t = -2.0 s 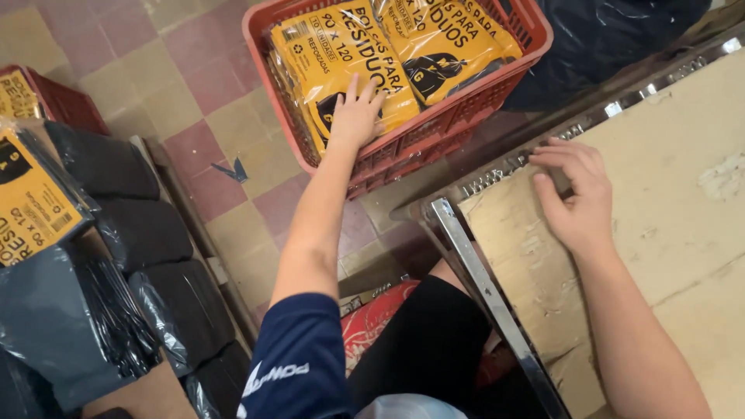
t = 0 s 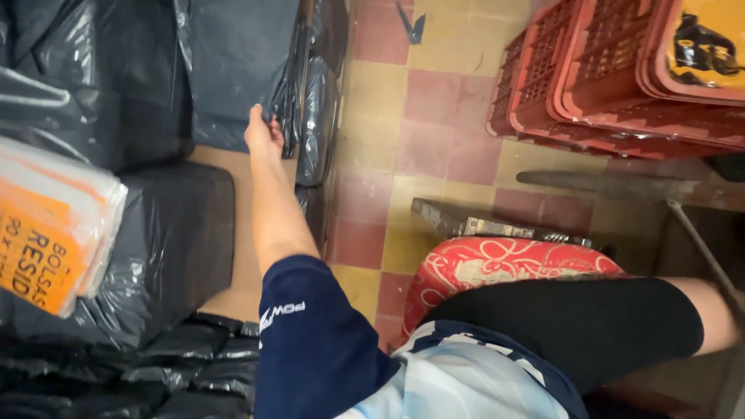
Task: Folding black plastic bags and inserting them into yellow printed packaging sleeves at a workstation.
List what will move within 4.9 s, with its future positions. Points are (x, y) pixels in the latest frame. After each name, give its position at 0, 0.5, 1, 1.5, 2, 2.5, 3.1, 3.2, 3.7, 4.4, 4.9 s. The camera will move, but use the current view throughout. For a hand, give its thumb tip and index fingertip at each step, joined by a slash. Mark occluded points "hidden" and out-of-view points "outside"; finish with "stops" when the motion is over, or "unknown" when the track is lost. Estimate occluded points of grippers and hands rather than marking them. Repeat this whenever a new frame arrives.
folded black plastic bag bundle: (239, 68) (354, 125) outside outside outside outside stops
left hand: (259, 103)/(265, 118) (371, 112)/(375, 122) unknown

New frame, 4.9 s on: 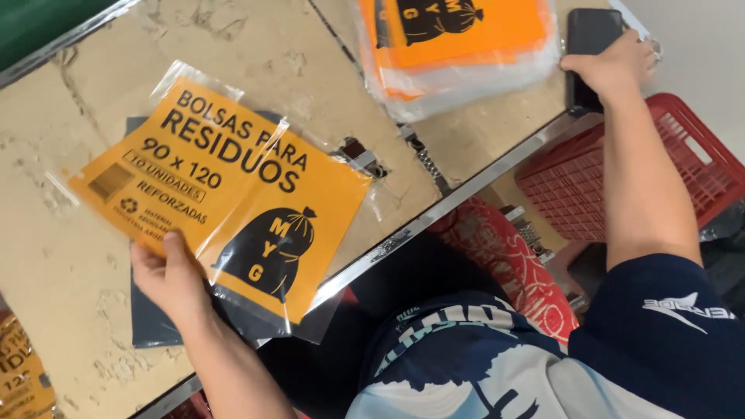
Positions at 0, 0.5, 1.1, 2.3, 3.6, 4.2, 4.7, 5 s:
folded black plastic bag bundle: (163, 314) (163, 314) (163, 314) (163, 314) (163, 314) (214, 215) (345, 165) (339, 185)
yellow printed packaging sleeve: (227, 196) (227, 190) (227, 190) (232, 184) (128, 247) (77, 292) (78, 265) (90, 264)
black smartphone: (594, 58) (598, 49) (598, 55) (586, 59) (553, 106) stops
left hand: (170, 233)/(156, 225) (173, 234)/(169, 242) (174, 235)/(164, 235) (174, 234)/(169, 252) (68, 312)/(63, 317) (240, 293)/(201, 265) (240, 267)/(215, 253) (228, 252)/(224, 259)
right hand: (562, 62)/(633, 34) (574, 63)/(648, 26) (571, 68)/(640, 16) (619, 60)/(613, 46) (331, 145)/(321, 121) (235, 161)/(239, 139) (421, 92)/(417, 77) (410, 123)/(413, 117)

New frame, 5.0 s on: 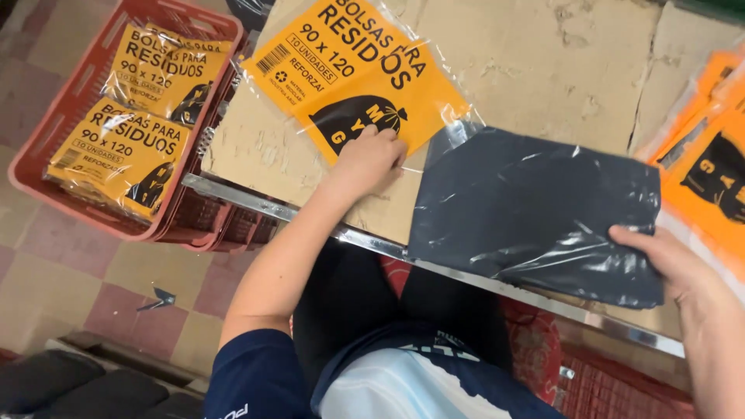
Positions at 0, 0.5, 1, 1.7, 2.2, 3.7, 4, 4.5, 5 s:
folded black plastic bag bundle: (536, 215) (585, 259) (539, 260) (502, 193) (416, 198) (452, 290) (440, 189) hidden hidden
yellow printed packaging sleeve: (355, 81) (352, 77) (351, 88) (346, 89) (337, 75) (425, 173) (410, 89) (402, 62) (381, 58)
left hand: (401, 166)/(393, 167) (397, 143)/(393, 149) (392, 161)/(396, 157) (350, 186)/(348, 182) (314, 162)/(310, 166) (370, 305)/(369, 300) (345, 179)/(343, 184) (348, 183)/(327, 178) (355, 108)/(348, 113)
right hand: (610, 231)/(608, 228) (665, 309)/(673, 282) (632, 301)/(633, 265) (572, 243)/(578, 218) (495, 305)/(472, 308) (535, 272)/(541, 286) (530, 151)/(534, 171) (521, 160)/(513, 166) (430, 105)/(439, 95)

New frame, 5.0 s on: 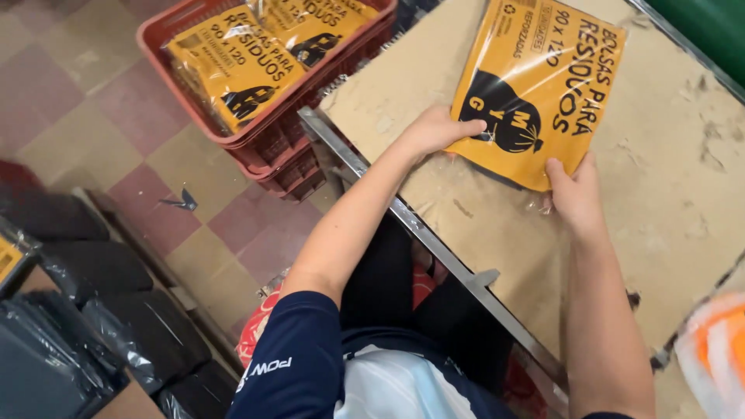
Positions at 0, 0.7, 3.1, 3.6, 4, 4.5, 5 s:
yellow printed packaging sleeve: (538, 91) outside hidden hidden hidden hidden outside
folded black plastic bag bundle: (52, 349) (52, 349) (52, 349) (22, 382) outside (50, 244) (534, 178)
left hand: (485, 123)/(470, 125) outside (148, 354)/(154, 356) (72, 390)/(94, 388) outside/(12, 382) (62, 296)/(78, 286) (450, 286)/(462, 267)
right hand: (549, 154)/(559, 150) (455, 112)/(449, 101) unknown

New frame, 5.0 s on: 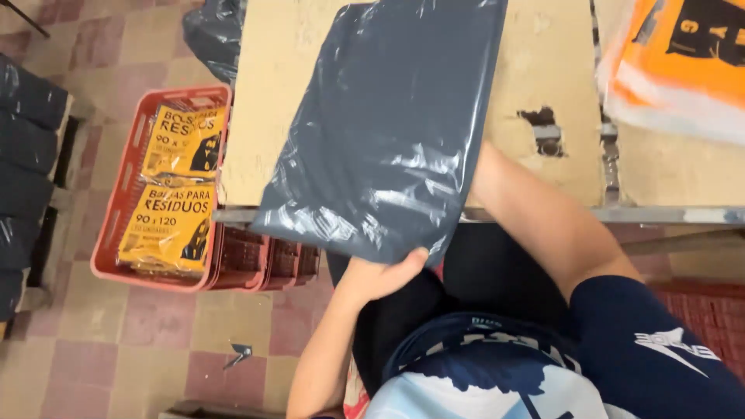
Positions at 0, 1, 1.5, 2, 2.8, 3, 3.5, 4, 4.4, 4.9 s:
folded black plastic bag bundle: (390, 128) (423, 92) stops
yellow printed packaging sleeve: (693, 41) outside outside (691, 42) (302, 141) (247, 249) (264, 272) (393, 238) (431, 213) (427, 187)
left hand: (422, 251)/(422, 229) (425, 136)/(402, 99) (424, 133)/(402, 101) (429, 131)/(406, 102) (319, 192)/(311, 194) (262, 230)/(246, 234) (291, 249)/(293, 251) (367, 291)/(368, 290) (383, 265)/(349, 268) (372, 187)/(362, 192)
right hand: (442, 71)/(386, 104) (662, 84)/(698, 44) (693, 50)/(700, 62) unknown

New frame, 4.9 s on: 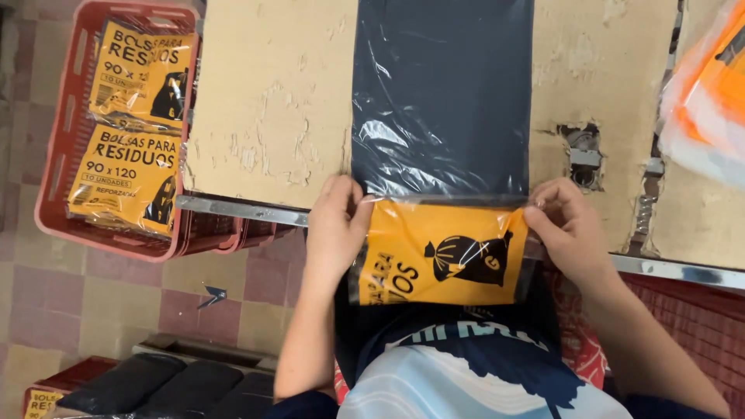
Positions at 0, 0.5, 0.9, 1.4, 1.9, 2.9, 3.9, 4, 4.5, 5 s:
folded black plastic bag bundle: (442, 95) (442, 95) (423, 189) (427, 177) (426, 176) (423, 168) (399, 231) (408, 184) (467, 156) (465, 167)
yellow printed packaging sleeve: (442, 253) (433, 265) (425, 321) (430, 311) (431, 311) (431, 294) (185, 402) (221, 264) (280, 99) (305, 88)
left hand: (368, 199)/(356, 205) (355, 210)/(344, 217) (344, 295)/(333, 289) (350, 280)/(344, 283) (354, 291)/(348, 290) (358, 249)/(356, 235) (285, 221)/(309, 218) (328, 84)/(340, 84) (405, 59)/(402, 23) (428, 66)/(450, 37)
right hand: (524, 212)/(537, 215) (514, 220)/(525, 222) (500, 316)/(511, 313) (506, 284)/(521, 293) (504, 275)/(517, 278) (503, 252)/(512, 259) (479, 195)/(464, 164) (503, 172)/(488, 143) (514, 166)/(517, 146) (515, 171)/(515, 153)

